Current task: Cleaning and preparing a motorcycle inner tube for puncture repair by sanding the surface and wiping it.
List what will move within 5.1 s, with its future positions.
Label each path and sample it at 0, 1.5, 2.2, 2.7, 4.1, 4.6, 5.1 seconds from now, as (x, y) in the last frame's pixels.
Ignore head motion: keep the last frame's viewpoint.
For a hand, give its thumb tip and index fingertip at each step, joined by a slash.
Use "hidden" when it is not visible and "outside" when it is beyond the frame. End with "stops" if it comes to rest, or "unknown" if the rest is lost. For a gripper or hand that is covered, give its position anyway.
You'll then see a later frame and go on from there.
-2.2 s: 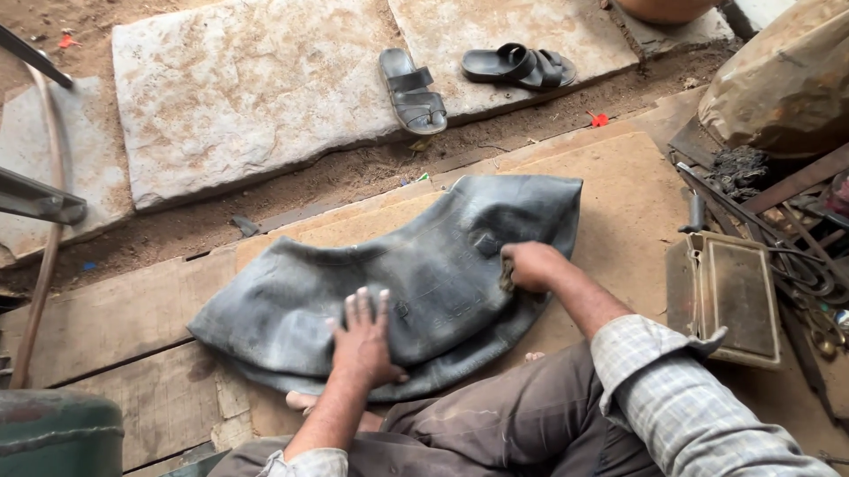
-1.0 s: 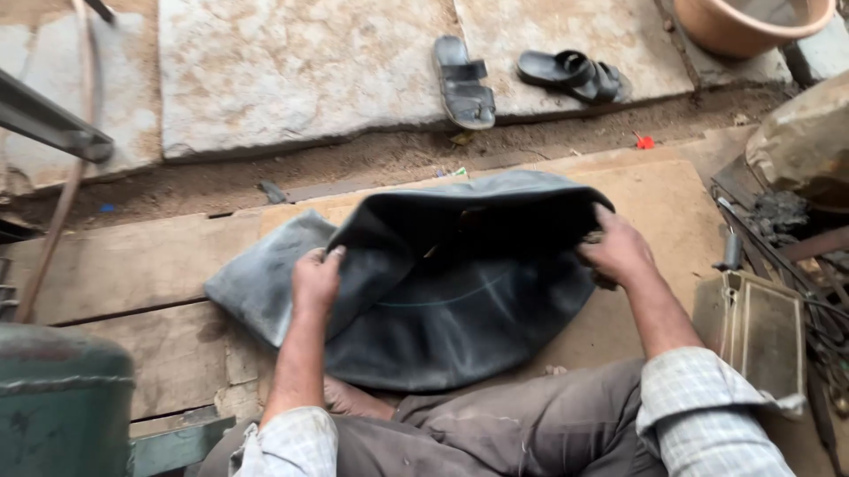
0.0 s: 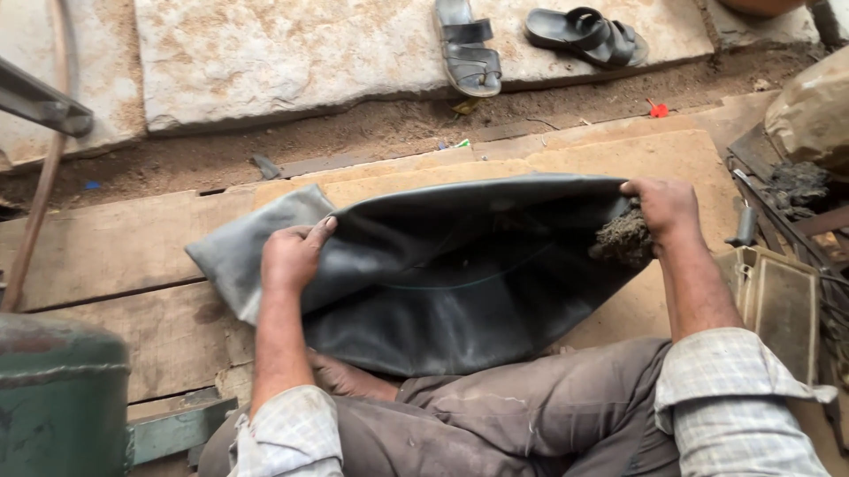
black rubber inner tube: (424, 272) (432, 279) (428, 277) (432, 280) (421, 313) (422, 313) (428, 312)
dirty brown rag: (622, 238) (609, 240) (610, 242) (614, 239) (634, 293) (582, 252) (557, 250)
left hand: (333, 221)/(322, 235) (360, 247)/(318, 266) (362, 249)/(321, 268) (359, 245)/(321, 260) (464, 367)/(432, 361) (422, 301)/(404, 278) (390, 273)/(394, 262)
right hand: (625, 183)/(623, 188) (598, 208)/(616, 205) (596, 208)/(616, 204) (599, 206)/(619, 203) (593, 258)/(616, 262) (556, 239)/(563, 227) (548, 267)/(552, 248)

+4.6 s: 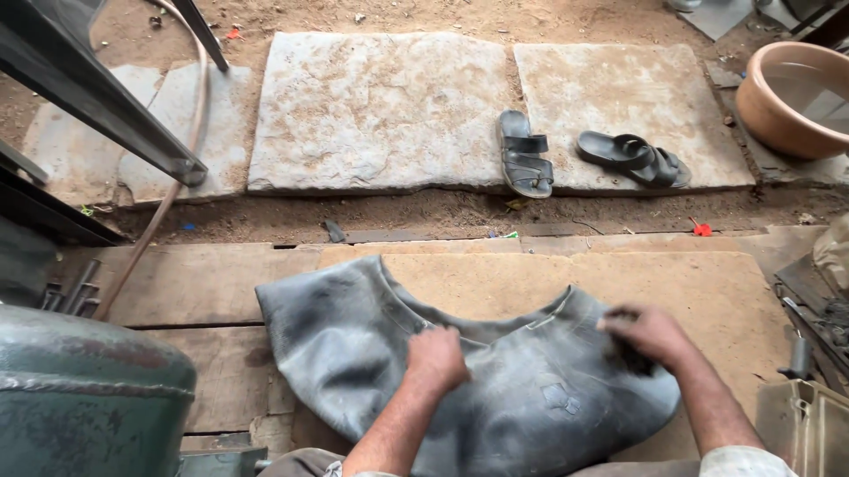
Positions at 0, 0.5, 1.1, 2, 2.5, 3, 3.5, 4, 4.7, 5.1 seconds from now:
black rubber inner tube: (471, 384) (474, 385) (473, 369) (461, 362) (456, 359) (466, 361) stops
dirty brown rag: (626, 350) (599, 345) (594, 360) (591, 360) (595, 356) (598, 356) stops
left hand: (466, 375)/(451, 349) (437, 342)/(441, 332) (444, 345)/(429, 314) (441, 333)/(402, 277) (376, 295)/(339, 273) (469, 371)/(426, 352) (493, 387)/(467, 374) (395, 343)/(364, 313) (352, 348)/(280, 308) (340, 323)/(283, 307)
right hand: (600, 333)/(606, 322) (589, 361)/(594, 343) (588, 368)/(588, 340) (590, 375)/(584, 342) (589, 365)/(585, 338) (591, 364)/(588, 335) (594, 364)/(590, 335) (591, 370)/(589, 343) stops

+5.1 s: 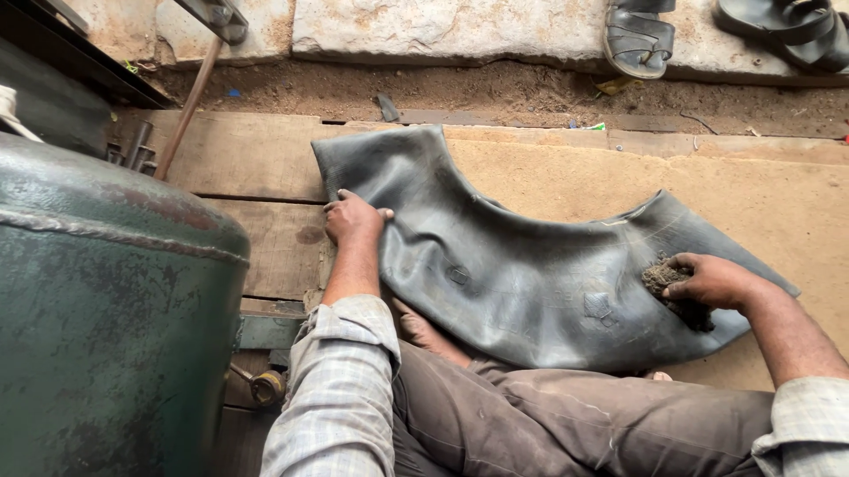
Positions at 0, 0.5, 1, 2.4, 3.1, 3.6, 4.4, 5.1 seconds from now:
dirty brown rag: (674, 288) (675, 289) (680, 274) (683, 294) (681, 280) (673, 282) (681, 283) outside
left hand: (392, 213)/(335, 191) (369, 186)/(334, 168) (407, 233)/(350, 177) (534, 362)/(527, 302) (529, 355)/(512, 320) (552, 376)/(513, 352) (562, 372)/(533, 338) (597, 365)/(598, 319)
right hand: (665, 295)/(666, 267) (666, 296)/(666, 268) (673, 274)/(679, 248) (685, 300)/(676, 267) (682, 286)/(680, 260) (677, 285)/(678, 253) (689, 287)/(692, 255) outside

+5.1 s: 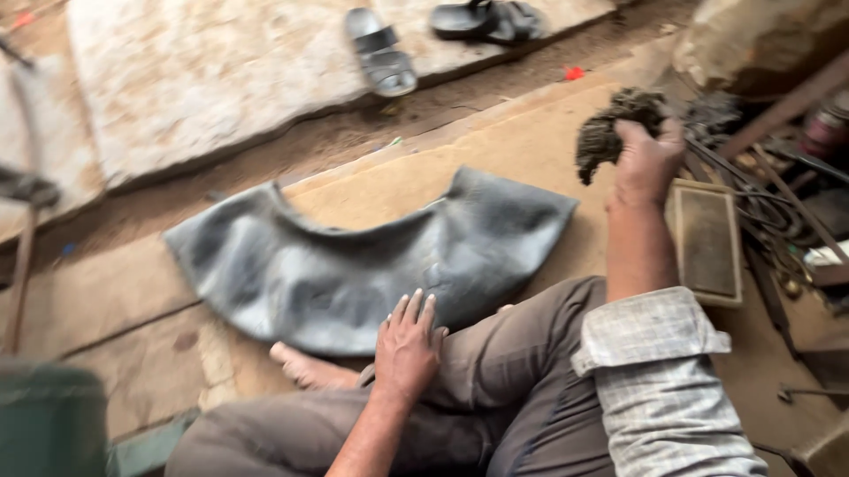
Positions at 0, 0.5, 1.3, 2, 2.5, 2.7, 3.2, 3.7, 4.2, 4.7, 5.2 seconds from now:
black rubber inner tube: (365, 278) (365, 278) (365, 278) (378, 283) (387, 277) (376, 234) (402, 193) (382, 198) (381, 191) (375, 195) (356, 196)
dirty brown rag: (613, 130) (618, 120) (564, 135) (492, 204) (537, 167) (597, 121) (564, 141) (578, 162) (595, 230) (580, 233) (556, 196)
left hand: (444, 333)/(429, 296) (487, 307)/(462, 267) (382, 325)/(317, 294) (340, 319)/(337, 327) (301, 264)/(301, 263) (271, 74)/(265, 68) (263, 220)/(236, 192) (242, 278)/(214, 266) (208, 287)/(204, 280) (230, 301)/(224, 309) (198, 260)/(203, 268)
right hand: (623, 123)/(641, 103) (630, 116)/(646, 96) (569, 136)/(574, 111) (497, 199)/(490, 178) (551, 154)/(547, 138) (607, 126)/(608, 109) (579, 131)/(580, 112) (608, 129)/(596, 122) (574, 200)/(577, 214) (569, 202)/(565, 211) (551, 158)/(550, 162)

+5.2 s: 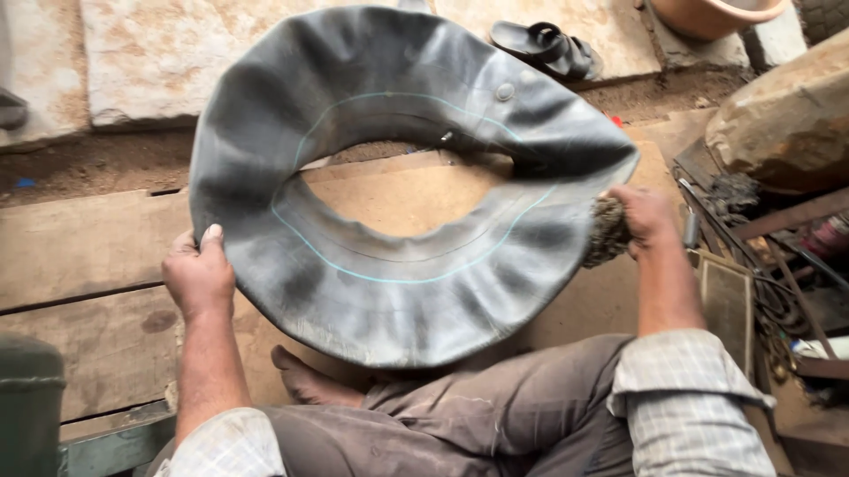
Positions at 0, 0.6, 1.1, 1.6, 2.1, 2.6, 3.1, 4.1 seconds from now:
black rubber inner tube: (405, 189) (409, 196) (405, 181) (413, 182) (406, 181) (403, 183) (425, 175) (422, 258)
dirty brown rag: (605, 231) (628, 238) (617, 251) (618, 247) (617, 246) (616, 249) (621, 244) hidden
left hand: (214, 226)/(216, 236) (176, 211)/(180, 211) (194, 214)/(193, 216) (195, 216)/(194, 218) (196, 218)/(193, 217) (193, 218)/(189, 214) (189, 216)/(187, 221) outside/(55, 198)
right hand: (609, 192)/(605, 195) (629, 198)/(638, 201) (608, 219)/(623, 218) (606, 214)/(621, 215) (602, 212)/(619, 214) (601, 216)/(621, 219) (604, 211)/(624, 219) (654, 170)/(649, 164)

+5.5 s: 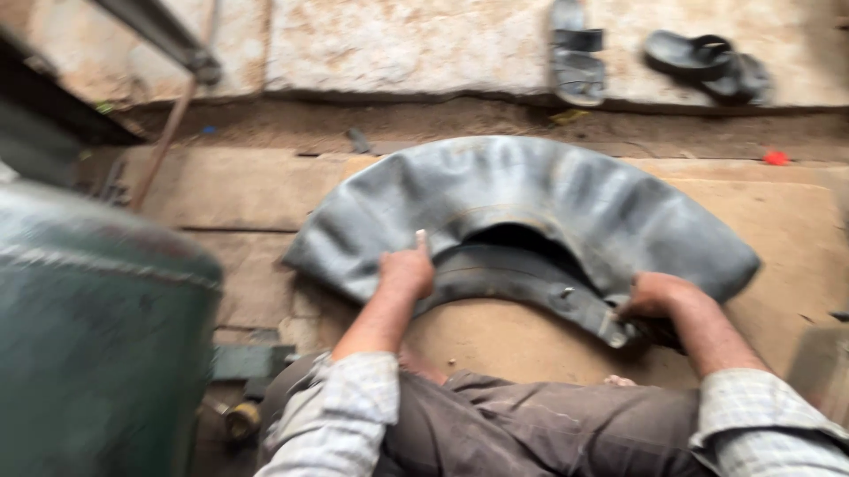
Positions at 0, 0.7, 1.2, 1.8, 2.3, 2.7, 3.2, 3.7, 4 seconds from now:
black rubber inner tube: (520, 225) (505, 224) (513, 226) (524, 231) (514, 227) (563, 150) (547, 230) (548, 212) (536, 228)
dirty brown rag: (657, 331) (663, 333) (658, 333) (741, 291) (741, 315) outside (804, 355) (790, 331) (780, 342)
left hand: (418, 275)/(417, 230) (428, 273)/(413, 238) (431, 263)/(392, 234) (333, 225)/(283, 269) (327, 214)/(318, 218) (287, 166)/(275, 124) (310, 191)/(293, 170) (358, 208)/(326, 183) (400, 212)/(350, 205)
right hand: (620, 319)/(635, 301) (630, 305)/(635, 294) (624, 310)/(637, 294) (731, 246)/(763, 246) (719, 269)/(717, 279) outside outside (811, 290)/(821, 275) (773, 299)/(784, 286)

